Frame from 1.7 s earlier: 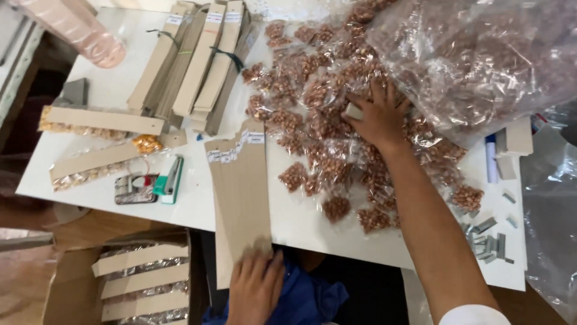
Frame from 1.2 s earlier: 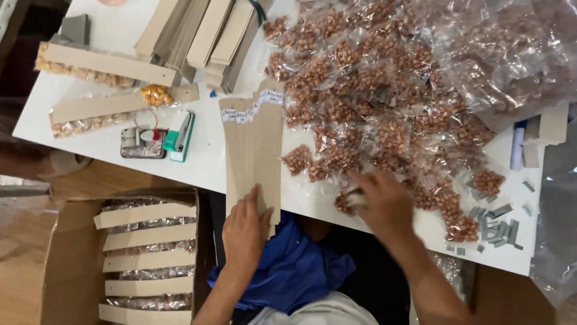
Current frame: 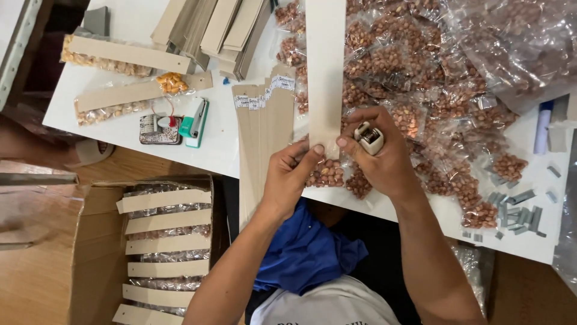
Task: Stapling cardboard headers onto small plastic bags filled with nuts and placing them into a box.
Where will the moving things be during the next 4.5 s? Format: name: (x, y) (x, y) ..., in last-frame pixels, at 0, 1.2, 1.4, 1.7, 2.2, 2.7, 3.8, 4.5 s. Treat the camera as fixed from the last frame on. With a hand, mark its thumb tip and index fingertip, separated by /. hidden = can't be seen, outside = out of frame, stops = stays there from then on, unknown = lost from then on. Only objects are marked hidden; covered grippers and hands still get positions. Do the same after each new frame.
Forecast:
beige stapler: (369, 137) (400, 138) (391, 134) (356, 131) (344, 109) (354, 121) (370, 83) (343, 126)
labelled cardboard strip: (325, 72) (279, 62) (301, 63) (319, 73) (327, 67) (299, 66) (288, 81) (295, 83)
small bag of nuts: (325, 172) (323, 160) (325, 159) hidden hidden hidden hidden hidden
small bag of nuts: hidden (390, 132) (369, 157) (327, 162) (320, 157) (316, 160) hidden hidden
small bag of nuts: hidden hidden hidden hidden hidden (343, 141) (315, 161) hidden
left hand: (324, 146)/(329, 140) (302, 143)/(309, 143) (310, 140)/(314, 138) (320, 136)/(327, 146) (313, 148)/(320, 159) (296, 130)/(307, 131) (304, 142)/(303, 137) (294, 135)/(305, 135)
right hand: (340, 135)/(352, 118) (393, 139)/(402, 127) (364, 137)/(370, 131) (338, 133)/(343, 132) (341, 88)/(336, 77) (337, 123)/(344, 122) (354, 90)/(370, 81) (326, 129)/(332, 129)

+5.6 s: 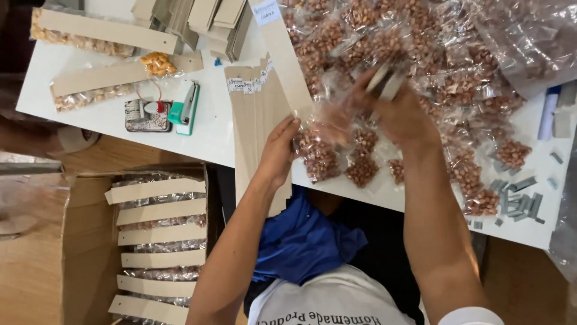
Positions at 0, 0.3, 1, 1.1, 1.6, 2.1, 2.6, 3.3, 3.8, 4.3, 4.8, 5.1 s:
beige stapler: (388, 82) (343, 103) (363, 113) (355, 158) (358, 173) (396, 91) (447, 67) (369, 109) (361, 95) (414, 114) (365, 87) (360, 84)
labelled cardboard strip: (285, 68) (305, 64) (287, 66) (273, 67) (286, 74) (289, 76) (299, 70) (330, 71) (344, 75) (321, 76) (326, 70) (353, 74)
small bag of nuts: (332, 122) (321, 139) (313, 134) (303, 128) (311, 136) (318, 137) (325, 140) hidden hidden hidden hidden hidden
small bag of nuts: hidden hidden hidden hidden hidden hidden hidden hidden hidden (407, 91) (334, 128) (335, 134)
left hand: (298, 121)/(297, 114) (300, 118)/(315, 125) (297, 119)/(299, 136) (285, 115)/(291, 125) (295, 120)/(302, 128) (304, 123)/(295, 119) (306, 118)/(308, 112) (312, 114)/(325, 114) (338, 134)/(334, 149) (317, 117)/(314, 110) (324, 114)/(332, 122) (337, 127)/(338, 133)
right hand: (351, 96)/(352, 93) (325, 113)/(332, 95) (337, 105)/(338, 110) (341, 131)/(333, 139) (335, 163)/(331, 159) (405, 102)/(406, 88) (426, 76)/(446, 59) (354, 120)/(356, 113) (376, 47)/(338, 67) (403, 124)/(407, 106) (342, 93)/(352, 92) (380, 46)/(346, 58)

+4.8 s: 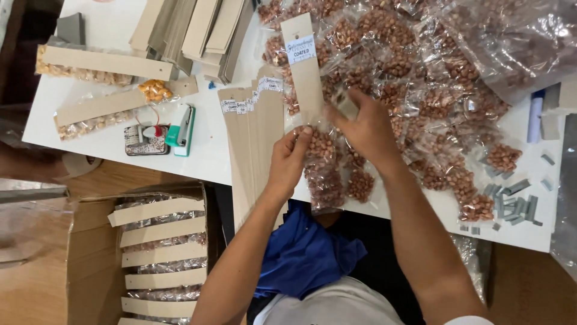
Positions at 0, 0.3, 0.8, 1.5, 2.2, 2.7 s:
beige stapler: (345, 105) (339, 103) (424, 98) (338, 86) (398, 63) (344, 53)
labelled cardboard strip: (308, 90) (338, 92) (307, 82) (333, 79) (285, 83) (299, 85)
small bag of nuts: hidden hidden (403, 103) (328, 136) (303, 131) hidden
small bag of nuts: hidden hidden hidden hidden (344, 94) (314, 125)
left hand: (309, 132)/(317, 138) (321, 144)/(323, 149) (305, 116)/(309, 110) (320, 121)/(319, 143) (284, 109)/(284, 105) (297, 113)/(305, 129)
right hand: (324, 112)/(334, 109) (353, 68)/(324, 79) (391, 104)/(404, 99) (355, 43)/(325, 66) (363, 71)/(367, 73) (316, 47)/(316, 66)

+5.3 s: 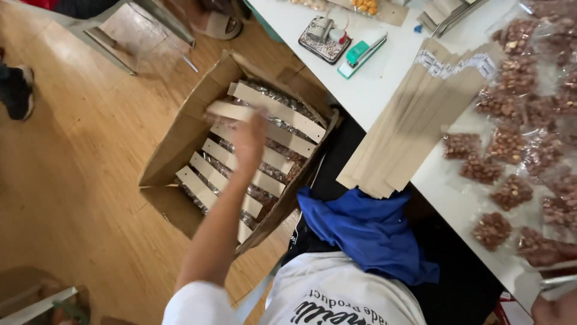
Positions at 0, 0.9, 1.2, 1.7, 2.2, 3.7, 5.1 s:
beige stapler: (552, 280) outside outside (420, 208) (522, 218) outside outside
labelled cardboard strip: (424, 126) (424, 126) (424, 126) (425, 108) (535, 56) (540, 36) (505, 13)
small bag of nuts: hidden (520, 179) (520, 179) (471, 176) (517, 202) (498, 161) hidden
left hand: (241, 133)/(254, 110) (409, 171)/(427, 142) (417, 180)/(414, 150) (386, 163)/(378, 161) (468, 160)/(468, 168) (499, 137)/(495, 146) (493, 109)/(464, 105)
right hand: (524, 274)/(539, 256) outside outside (443, 212)/(446, 187) (500, 211)/(508, 197) outside outside

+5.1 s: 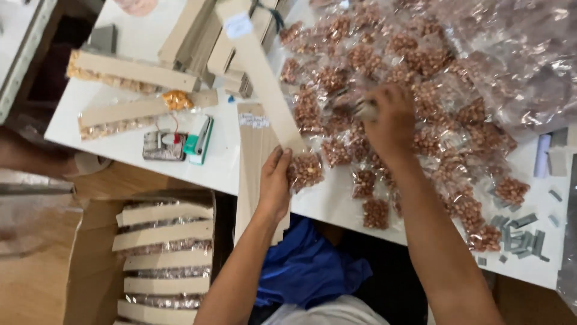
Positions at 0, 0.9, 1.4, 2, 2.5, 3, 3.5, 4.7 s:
beige stapler: (367, 110) (283, 130) (305, 145) (298, 125) (342, 98) (338, 96) (393, 119) (364, 115)
labelled cardboard strip: (261, 77) (185, 96) (258, 94) (268, 93) (259, 106) (261, 104) (277, 98) (280, 110)
small bag of nuts: (306, 169) (255, 182) hidden hidden hidden hidden hidden hidden
small bag of nuts: hidden (291, 157) (287, 179) (293, 181) (301, 173) (301, 176) (308, 181) hidden
left hand: (291, 147)/(284, 145) (236, 168)/(236, 160) (259, 150)/(280, 158) (288, 165)/(295, 180) (280, 156)/(275, 154) (280, 159)/(277, 154) (292, 157)/(290, 152) (295, 155)/(289, 152)
right hand: (365, 115)/(363, 104) (278, 144)/(286, 132) (289, 158)/(294, 141) (293, 110)/(281, 124) (319, 103)/(327, 104) (325, 101)/(335, 93) (368, 131)/(375, 122) (346, 125)/(356, 119)

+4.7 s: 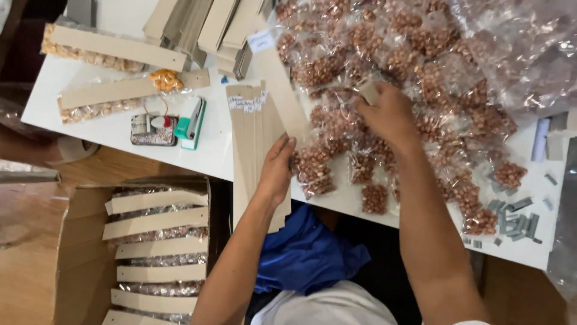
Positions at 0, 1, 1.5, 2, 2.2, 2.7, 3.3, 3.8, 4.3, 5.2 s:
beige stapler: (368, 92) (330, 110) (358, 110) (333, 103) (334, 102) (351, 106) (345, 89) (388, 122) (373, 122) (369, 129)
labelled cardboard strip: (279, 86) (321, 68) (299, 76) (316, 73) (325, 73) (301, 73) (327, 84) (305, 87) (324, 88) (320, 89)
small bag of nuts: (335, 116) (323, 151) (321, 151) hidden hidden hidden hidden hidden hidden hidden
small bag of nuts: hidden hidden (347, 122) (324, 149) (325, 149) (317, 147) hidden hidden hidden hidden
small bag of nuts: hidden hidden hidden hidden hidden (333, 125) (332, 155) (326, 142) (332, 149) hidden
small bag of nuts: hidden hidden hidden hidden hidden hidden hidden hidden (366, 139) (336, 144)
left hand: (295, 135)/(288, 131) (315, 138)/(320, 137) (291, 130)/(305, 131) (315, 136)/(324, 139) (317, 137)/(321, 131) (294, 111)/(305, 110) (323, 138)/(331, 129) (312, 126)/(303, 120) (314, 126)/(322, 124) (324, 126)/(330, 125)
right hand: (349, 103)/(360, 97) (332, 74)/(323, 94) (343, 123)/(341, 115) (338, 62)/(316, 75) (332, 70)/(319, 88) (337, 103)/(343, 101) (354, 64)/(322, 86) (392, 131)/(397, 112) (351, 137)/(351, 127) (377, 118)/(384, 114)

